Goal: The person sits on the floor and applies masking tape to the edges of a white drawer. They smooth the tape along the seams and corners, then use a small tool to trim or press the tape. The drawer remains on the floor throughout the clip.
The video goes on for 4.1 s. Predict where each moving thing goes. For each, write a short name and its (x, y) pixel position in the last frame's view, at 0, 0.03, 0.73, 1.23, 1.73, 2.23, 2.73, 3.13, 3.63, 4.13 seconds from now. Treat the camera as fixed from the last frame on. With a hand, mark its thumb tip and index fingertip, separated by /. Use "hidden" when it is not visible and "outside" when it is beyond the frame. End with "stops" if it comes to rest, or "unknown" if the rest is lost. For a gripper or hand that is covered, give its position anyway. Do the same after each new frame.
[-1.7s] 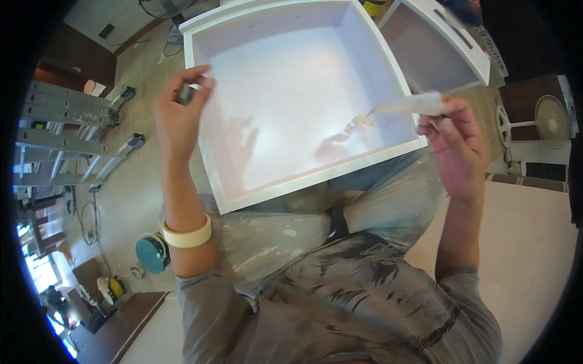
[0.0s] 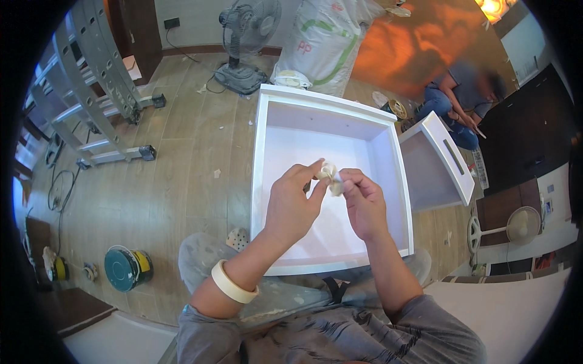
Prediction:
small metal blade: hidden hidden (303, 184) (278, 167) (267, 165) (258, 169) (214, 153) (203, 155) (235, 181) (233, 172)
strip of masking tape: (330, 177) (327, 175) hidden hidden (482, 133) (466, 118) (434, 236) hidden hidden hidden
left hand: (325, 183)/(325, 165) (323, 180)/(322, 163) (322, 184)/(323, 186) (297, 166)/(301, 156) (285, 156)/(286, 145) (271, 148)/(271, 137) (225, 131)/(226, 121) (216, 133)/(215, 123) (245, 164)/(244, 155) (246, 173)/(238, 168)
right hand: (344, 182)/(339, 178) (340, 185)/(336, 179) (325, 198)/(318, 174) (417, 120)/(406, 129) (496, 139)/(481, 117) (454, 128)/(447, 115) (430, 235)/(432, 238) (405, 276)/(408, 269) (435, 256)/(435, 252) (411, 183)/(411, 176)

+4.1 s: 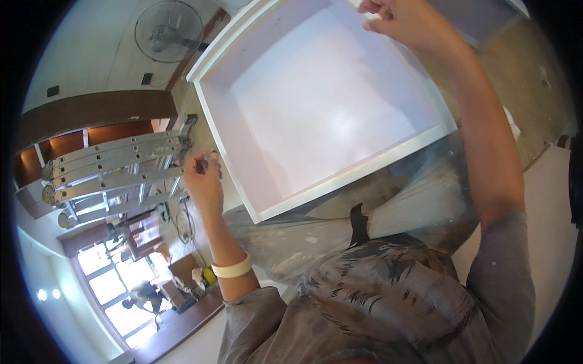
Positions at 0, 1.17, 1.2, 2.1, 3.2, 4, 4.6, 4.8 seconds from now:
small metal blade: (204, 164) (195, 117) (192, 116) (237, 203) (187, 90) (238, 206) (228, 171) (182, 168)
left hand: (213, 155)/(209, 156) (204, 118)/(197, 127) (201, 114)/(193, 123) (243, 193)/(240, 203) (194, 88)/(190, 94) (243, 197)/(243, 206) (233, 170)/(229, 180) (192, 165)/(189, 168)
right hand: (372, 26)/(374, 15) (371, 37)/(360, 11) (371, 37)/(359, 9) (376, 39)/(362, 8) (372, 40)/(359, 6) (375, 39)/(361, 7) (377, 39)/(362, 6) (373, 39)/(357, 5)

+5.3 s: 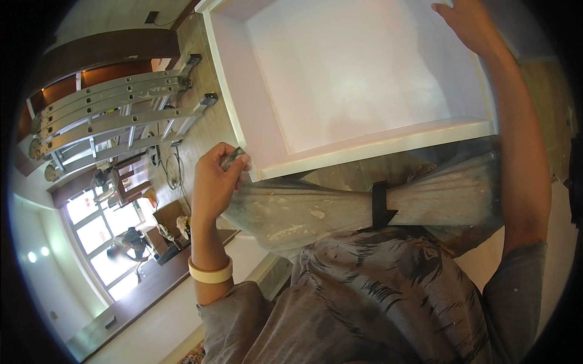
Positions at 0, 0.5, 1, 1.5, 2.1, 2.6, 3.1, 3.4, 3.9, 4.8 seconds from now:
small metal blade: (232, 158) (244, 160) (228, 137) (197, 50) (214, 58) (213, 61) (213, 60) (216, 60) stops
left hand: (246, 160)/(239, 163) (254, 165)/(239, 163) (235, 136)/(221, 138) (212, 48)/(204, 41) (212, 48)/(209, 45) stops
right hand: (439, 8)/outside (440, 8)/outside (438, 7)/outside (313, 182)/(300, 155) (289, 156)/(292, 163) (284, 167)/(287, 179) (283, 165)/(287, 176) (282, 167)/(286, 178) (284, 165)/(287, 177) (280, 173)/(287, 172)

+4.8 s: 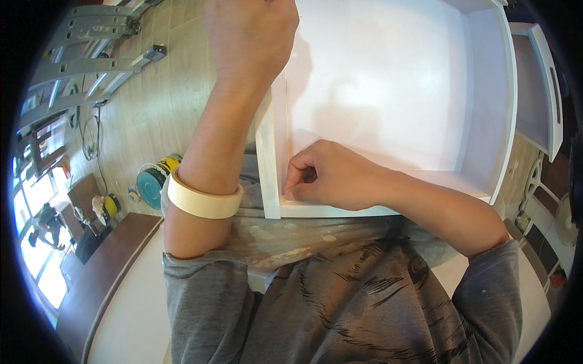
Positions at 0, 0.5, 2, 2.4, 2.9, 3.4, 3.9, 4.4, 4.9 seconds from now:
strip of masking tape: (387, 200) (388, 204) (533, 192) (538, 255) (475, 228) (471, 199) (475, 192) (450, 210) (447, 212)
right hand: (293, 196)/(297, 194) (301, 184)/(307, 193) unknown

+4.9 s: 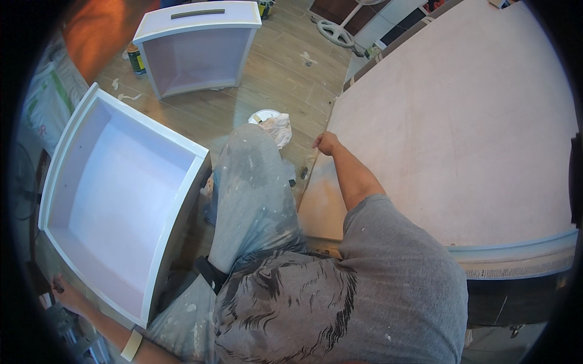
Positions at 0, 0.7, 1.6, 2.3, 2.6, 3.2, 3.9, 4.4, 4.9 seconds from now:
small metal blade: (58, 287) (58, 289) (58, 284) (73, 264) (85, 251) (49, 256) (62, 261) hidden hidden
strip of masking tape: (312, 155) (306, 152) (327, 147) hidden hidden hidden hidden hidden hidden
left hand: (55, 275)/(52, 274) (55, 277)/(51, 277) (57, 272)/(53, 271) (54, 276)/(54, 273) (79, 252)/(74, 244) (53, 250)/(52, 244) (65, 253)/(61, 254) stops
right hand: (317, 148)/(314, 148) (314, 153)/(316, 148) (332, 141)/(332, 135) (300, 120)/(301, 120) (175, 132)/(168, 116) (184, 175)/(173, 178) (177, 255)/(162, 256) (177, 261)/(159, 265) (170, 302)/(154, 297)

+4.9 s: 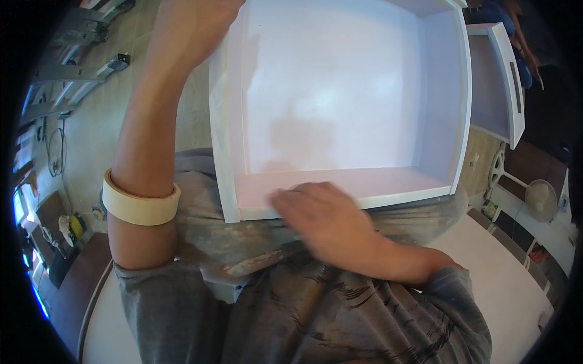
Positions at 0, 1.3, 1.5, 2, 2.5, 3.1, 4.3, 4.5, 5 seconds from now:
small metal blade: hidden outside outside outside outside outside (489, 112) (491, 111) (485, 105)
left hand: outside outside outside outside outside outside (203, 17)/(179, 20) outside (269, 74)/(221, 51)
right hand: (300, 224)/(284, 195) (427, 203)/(420, 183) (378, 211)/(366, 187) (434, 199)/(427, 182) (397, 205)/(385, 184) (436, 194)/(425, 179) (496, 106)/(501, 95) (494, 105)/(499, 95) (492, 94)/(493, 87)

